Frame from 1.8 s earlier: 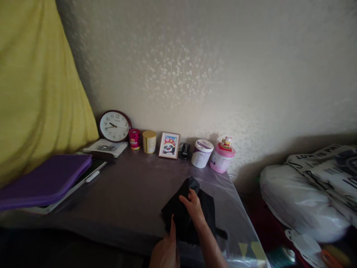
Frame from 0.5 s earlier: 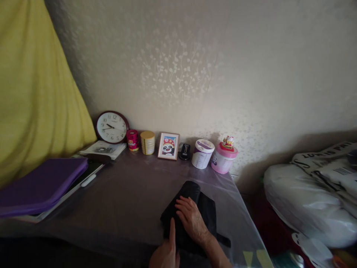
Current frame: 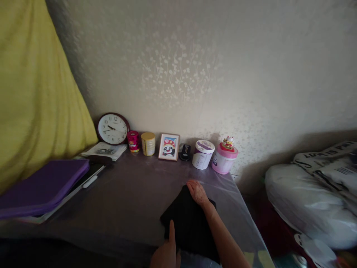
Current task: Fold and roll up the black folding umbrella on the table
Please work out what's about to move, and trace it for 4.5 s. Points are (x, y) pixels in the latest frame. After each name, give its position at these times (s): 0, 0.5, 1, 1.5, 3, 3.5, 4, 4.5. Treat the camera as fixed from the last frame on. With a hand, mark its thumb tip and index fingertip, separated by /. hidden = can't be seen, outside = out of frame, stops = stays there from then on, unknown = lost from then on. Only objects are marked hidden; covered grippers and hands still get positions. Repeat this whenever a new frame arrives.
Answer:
right hand: (188, 185)/(184, 185) (219, 208)/(217, 207) (212, 217)/(209, 213) (188, 196)/(192, 188) (182, 201)/(178, 197) (191, 182)/(188, 182) (215, 210)/(213, 209) (209, 209)/(208, 208)

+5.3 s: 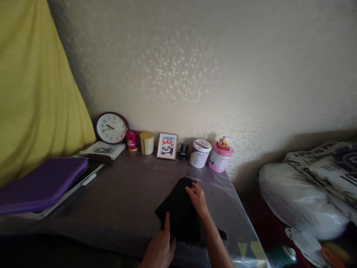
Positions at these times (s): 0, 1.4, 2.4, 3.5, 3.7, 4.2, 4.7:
left hand: (173, 238)/(167, 213) (168, 242)/(177, 215) (170, 240)/(169, 214) (169, 232)/(164, 212) (169, 233)/(165, 212) (169, 236)/(166, 214) (169, 236)/(165, 211)

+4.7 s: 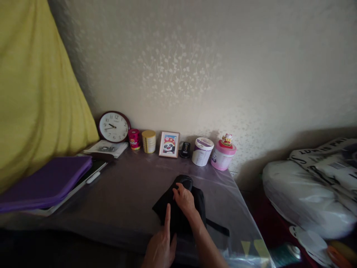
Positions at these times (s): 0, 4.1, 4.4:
black folding umbrella: (180, 205) (187, 207) (186, 209)
left hand: (172, 233)/(168, 209) (180, 238)/(174, 221) (182, 236)/(173, 220)

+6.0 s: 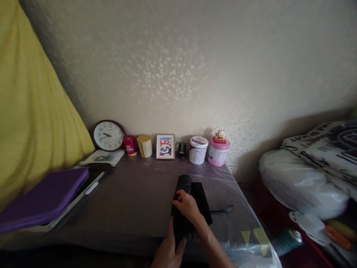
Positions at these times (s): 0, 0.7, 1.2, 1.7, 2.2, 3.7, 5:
right hand: (177, 201)/(176, 195) (176, 205)/(171, 204) (177, 187)/(173, 188) (201, 181)/(202, 178) (201, 204)/(201, 199) (171, 205)/(168, 201) (173, 182)/(170, 184)

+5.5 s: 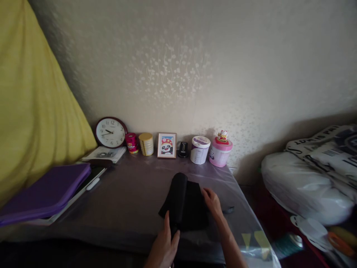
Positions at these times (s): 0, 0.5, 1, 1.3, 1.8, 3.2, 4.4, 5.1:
black folding umbrella: (180, 203) (179, 203) (178, 203) (178, 203) (178, 203) (176, 202) (176, 201) (173, 202)
right hand: (204, 190)/(202, 189) (196, 206)/(198, 199) (177, 195)/(177, 188) (171, 198)/(172, 189) (169, 200)/(166, 199) (175, 178)/(171, 177) unknown

